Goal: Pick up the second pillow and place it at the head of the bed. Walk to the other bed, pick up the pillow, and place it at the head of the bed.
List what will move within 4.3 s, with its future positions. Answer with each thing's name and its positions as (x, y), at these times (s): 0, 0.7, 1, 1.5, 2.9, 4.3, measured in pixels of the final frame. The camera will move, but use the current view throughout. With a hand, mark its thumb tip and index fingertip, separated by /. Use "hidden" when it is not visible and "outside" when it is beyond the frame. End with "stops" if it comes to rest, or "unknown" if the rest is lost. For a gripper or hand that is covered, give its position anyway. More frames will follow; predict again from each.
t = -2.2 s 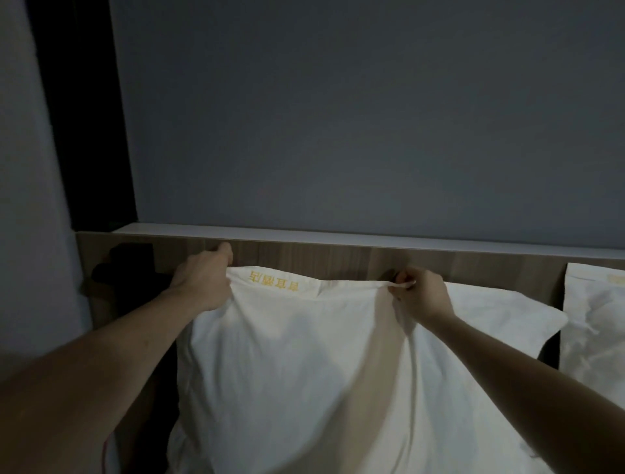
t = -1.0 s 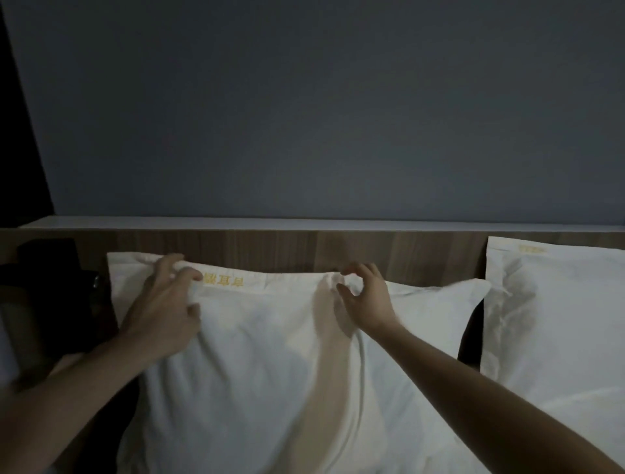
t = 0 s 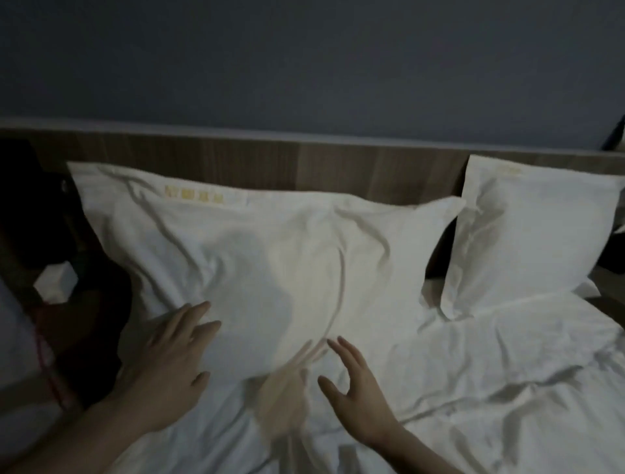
left hand: (203, 402)/(216, 346) outside outside/(207, 470) unknown
right hand: (315, 387)/(325, 349) outside/(298, 464) outside/(293, 463) unknown

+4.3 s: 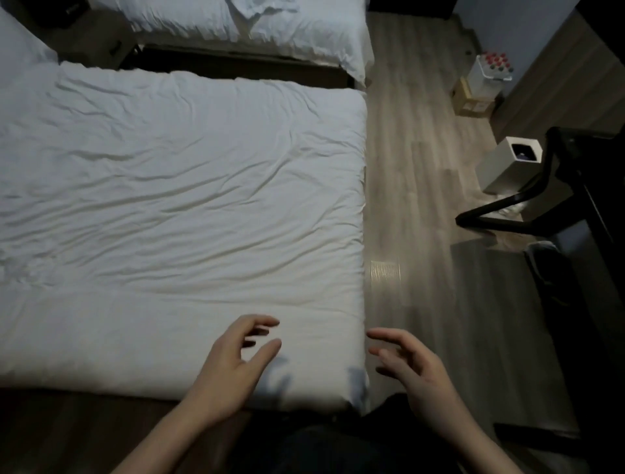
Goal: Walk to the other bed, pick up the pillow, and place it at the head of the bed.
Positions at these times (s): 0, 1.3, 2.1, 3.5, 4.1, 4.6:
left hand: (277, 341)/(277, 327) (443, 143)/(438, 133) (433, 24)/(431, 20) outside outside outside
right hand: (376, 357)/(367, 340) (490, 122)/(483, 114) (476, 26)/(471, 18) outside outside outside

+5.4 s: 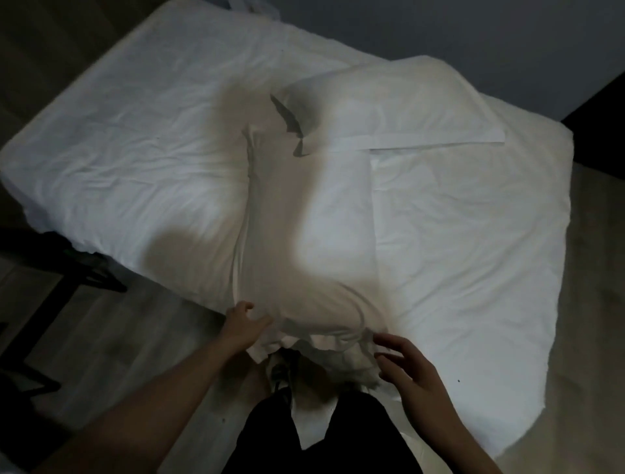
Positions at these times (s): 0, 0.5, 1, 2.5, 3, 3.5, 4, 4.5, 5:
white pillow with gold lettering: (309, 239) (310, 238) (329, 255) (326, 323) (316, 318) (299, 311) (140, 317) (30, 286) outside
left hand: (276, 319)/(253, 310) (283, 279)/(255, 286) (336, 299)/(314, 277) (242, 360)/(222, 376) (260, 349)/(252, 352) (189, 346)/(185, 375) outside outside outside
right hand: (380, 360)/(373, 337) (375, 353)/(370, 337) (407, 321)/(401, 298) (426, 288)/(420, 287) (365, 265)/(363, 269) (361, 232)/(366, 243) (183, 197)/(199, 217) (37, 142)/(63, 158) outside

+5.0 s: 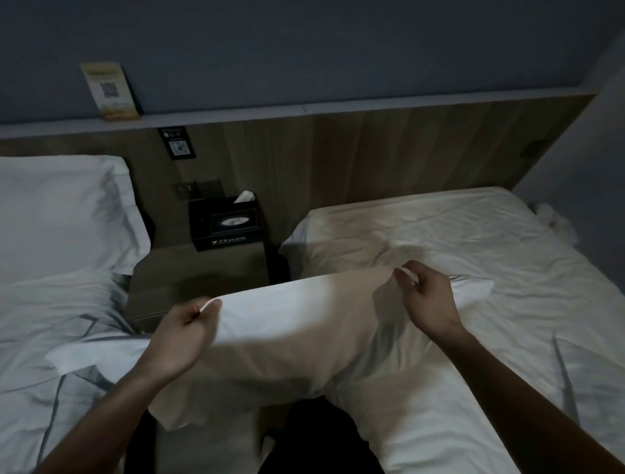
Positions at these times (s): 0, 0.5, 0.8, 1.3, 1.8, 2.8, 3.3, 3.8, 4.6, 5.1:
white pillow with gold lettering: (298, 342) (289, 264) (289, 247) (289, 267) (310, 268) (311, 264) (325, 220) (348, 182) (347, 194) (349, 184)
left hand: (219, 296)/(225, 318) (229, 237)/(236, 255) (234, 223)/(237, 241) (246, 233)/(247, 250) (248, 240)/(243, 255) (282, 229)/(271, 235) (292, 167)/(284, 179) (325, 134)/(320, 142) (297, 170)/(292, 172) (296, 140)/(292, 148)
right hand: (398, 269)/(405, 288) (357, 212)/(362, 221) (340, 203)/(345, 210) (316, 213)/(323, 221) (346, 206)/(344, 202) (346, 213)/(348, 213) (380, 153)/(381, 163) (411, 127)/(408, 130) (373, 147)/(372, 145) (387, 124)/(385, 125)

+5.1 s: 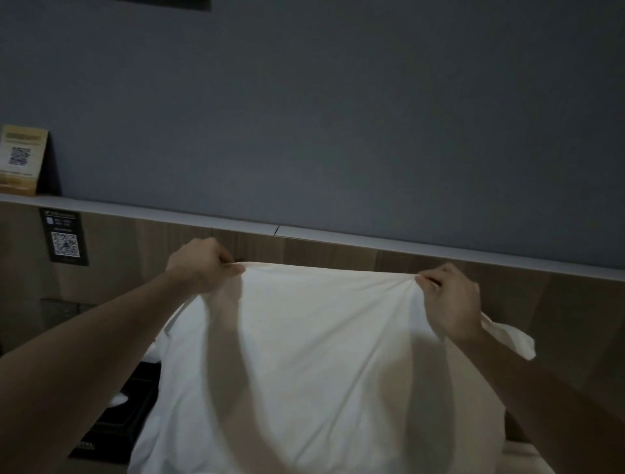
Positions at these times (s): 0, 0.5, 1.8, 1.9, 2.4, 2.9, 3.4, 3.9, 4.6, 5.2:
left hand: (241, 268)/(228, 280) (242, 264)/(234, 278) (187, 270)/(184, 273) (188, 265)/(185, 268) (195, 283)/(176, 277) (200, 294)/(188, 284) (192, 338)/(175, 343) (206, 323)/(182, 326) (230, 304)/(214, 284) (248, 295)/(242, 283)
right hand: (420, 278)/(415, 281) (419, 278)/(416, 284) (491, 294)/(483, 294) (490, 296)/(483, 295) (474, 307)/(497, 302) (470, 316)/(497, 303) (489, 355)/(496, 367) (495, 362)/(496, 375) (468, 327)/(483, 308) (456, 317)/(462, 317)

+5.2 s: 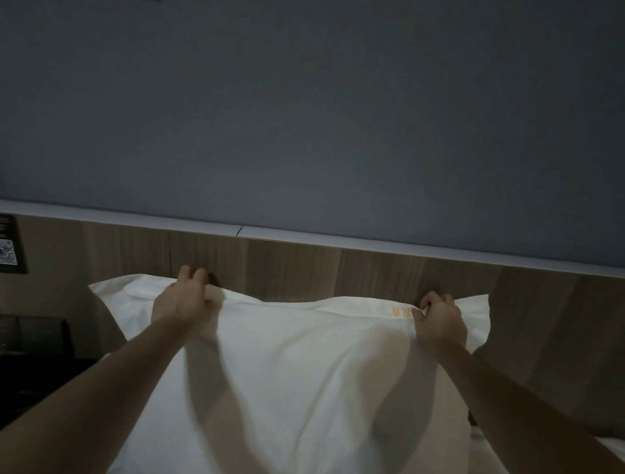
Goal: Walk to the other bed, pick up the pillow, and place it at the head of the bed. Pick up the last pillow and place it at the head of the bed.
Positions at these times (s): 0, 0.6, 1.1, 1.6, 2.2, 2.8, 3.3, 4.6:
left hand: (210, 298)/(204, 287) (195, 473)/(206, 420) outside outside outside unknown
right hand: (418, 311)/(423, 311) (361, 464)/(372, 430) outside outside unknown

